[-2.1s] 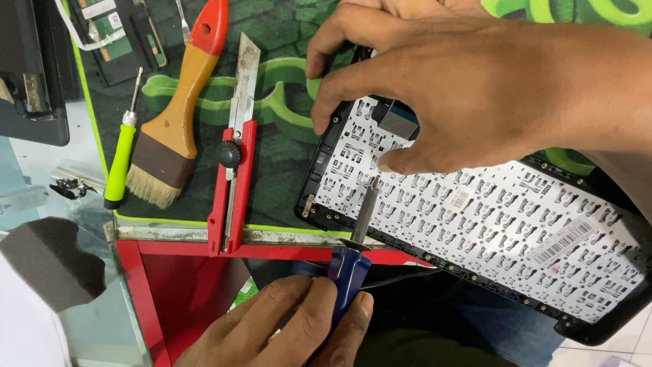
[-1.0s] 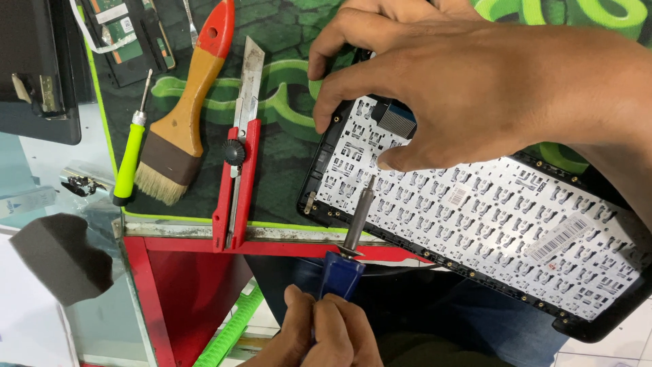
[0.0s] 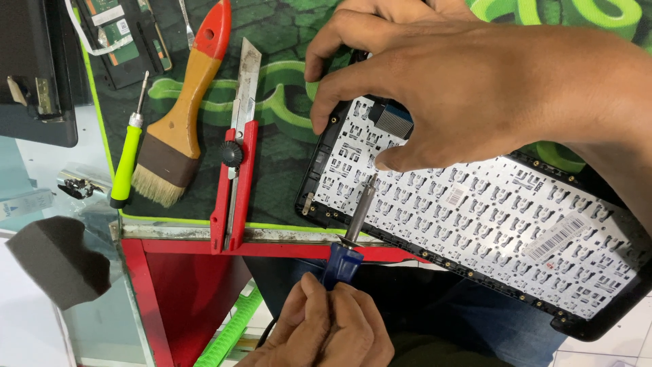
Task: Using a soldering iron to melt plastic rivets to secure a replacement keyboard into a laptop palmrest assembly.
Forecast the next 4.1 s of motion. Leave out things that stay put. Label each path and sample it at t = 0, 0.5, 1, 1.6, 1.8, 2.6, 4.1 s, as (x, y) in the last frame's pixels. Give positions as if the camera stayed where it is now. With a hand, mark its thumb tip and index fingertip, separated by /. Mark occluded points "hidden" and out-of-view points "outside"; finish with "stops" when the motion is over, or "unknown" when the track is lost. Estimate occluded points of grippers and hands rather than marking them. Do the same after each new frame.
blue-handled soldering iron: (341, 268) (312, 333) (268, 241) (292, 248) (299, 247) (310, 262) (344, 265)
left hand: (304, 270)/(359, 296) outside/(286, 340) (240, 248)/(254, 238) (276, 272)/(268, 246) (281, 272)/(273, 249) (300, 292)/(287, 267) (343, 292)/(337, 283)
right hand: (386, 168)/(339, 131) (384, 164)/(337, 130) (379, 169)/(322, 130) (379, 164)/(327, 130) (379, 166)/(327, 132) (379, 165)/(326, 125) (384, 168)/(331, 126)

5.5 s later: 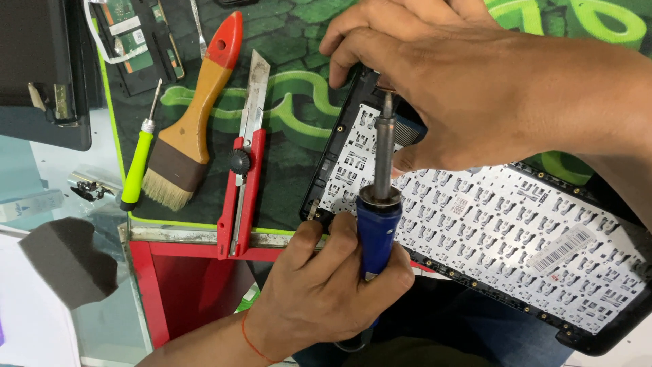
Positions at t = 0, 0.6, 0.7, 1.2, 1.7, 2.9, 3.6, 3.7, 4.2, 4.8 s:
blue-handled soldering iron: (377, 232) (279, 244) (296, 241) (317, 228) (336, 212) (334, 252) (348, 244) (345, 236) (349, 247) (220, 194)
left hand: (401, 256)/(391, 257) (269, 296)/(249, 236) (275, 278)/(270, 236) (301, 258)/(301, 237) (334, 227)/(327, 241) (331, 294)/(318, 256) (342, 270)/(333, 292) (345, 284)/(336, 269) (353, 288)/(333, 298) (253, 224)/(273, 220)
right hand: (401, 173)/(344, 80) (386, 151)/(349, 101) (384, 152)/(350, 100) (388, 154)/(351, 100) (381, 155)/(353, 105) (386, 155)/(357, 101) (388, 157)/(356, 104) (382, 158)/(353, 103) (381, 157)/(347, 107) (381, 155)/(346, 100)

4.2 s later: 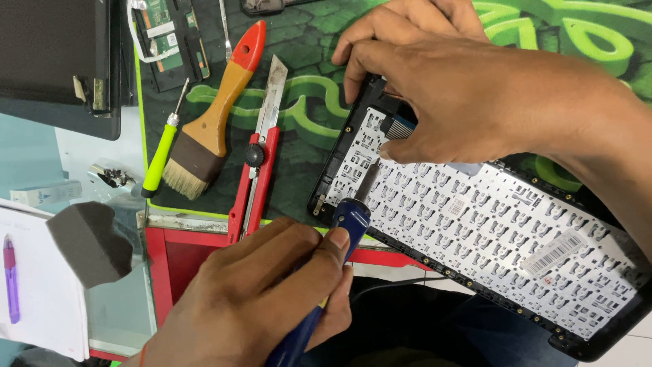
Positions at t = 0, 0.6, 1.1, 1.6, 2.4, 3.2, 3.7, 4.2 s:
blue-handled soldering iron: (348, 224) (235, 174) (350, 179) (271, 238) (351, 221) (380, 200) (306, 247) (277, 208)
left hand: (350, 261)/(331, 268) (263, 203)/(281, 201) (389, 215)/(368, 208) (279, 256)/(284, 216) (332, 240)/(339, 241) (368, 230)/(359, 235) (280, 232)/(277, 218) (264, 221)/(230, 221)
right hand: (383, 152)/(354, 105) (383, 150)/(353, 99) (397, 152)/(360, 63) (404, 163)/(350, 98) (407, 162)/(363, 102) (406, 167)/(358, 97) (409, 167)/(364, 108) (406, 160)/(350, 98)

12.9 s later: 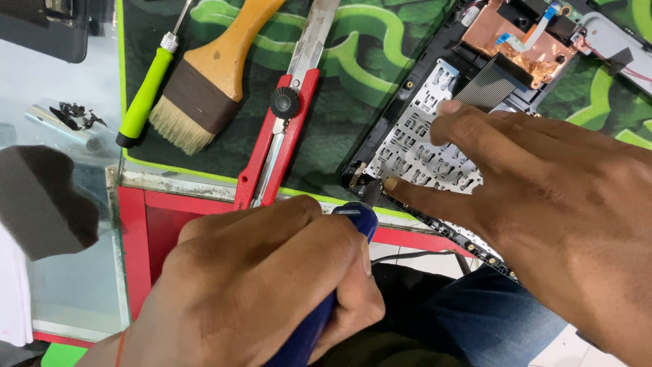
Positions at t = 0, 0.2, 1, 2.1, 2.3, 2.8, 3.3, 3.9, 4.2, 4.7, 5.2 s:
blue-handled soldering iron: hidden (352, 236) (316, 249) (313, 242) (312, 242) (308, 241) (280, 224) (298, 230) (301, 228) stops
right hand: (504, 165)/(399, 170) (483, 201)/(409, 178) (482, 195)/(411, 181) (491, 196)/(412, 176) (490, 193)/(414, 178) (490, 193)/(412, 176) (488, 197)/(415, 180) (488, 206)/(410, 176) (485, 206)/(411, 175) (482, 206)/(412, 177) (477, 211)/(413, 177)

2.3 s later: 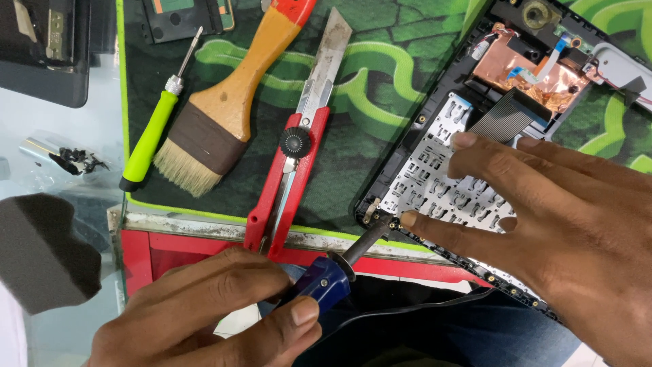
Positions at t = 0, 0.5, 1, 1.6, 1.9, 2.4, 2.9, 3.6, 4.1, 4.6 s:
blue-handled soldering iron: (321, 285) (316, 282) (286, 267) (305, 273) (308, 270) (309, 269) (312, 271) (310, 284) (346, 239) (357, 239)
left hand: (320, 301)/(295, 313) (316, 327)/(296, 291) (272, 352)/(252, 267) (276, 279)/(251, 318) (282, 272)/(258, 309) (282, 269)/(265, 305) (285, 279)/(275, 299) (281, 304)/(284, 302) (381, 295)/(378, 298) (387, 289)/(389, 280)
right hand: (499, 220)/(420, 208) (499, 219)/(418, 206) (497, 224)/(422, 209) (497, 231)/(416, 205) (494, 232)/(417, 204) (491, 233)/(419, 207) (487, 238)/(419, 206) (488, 234)/(418, 209) (484, 234)/(428, 216) (555, 213)/(431, 217)

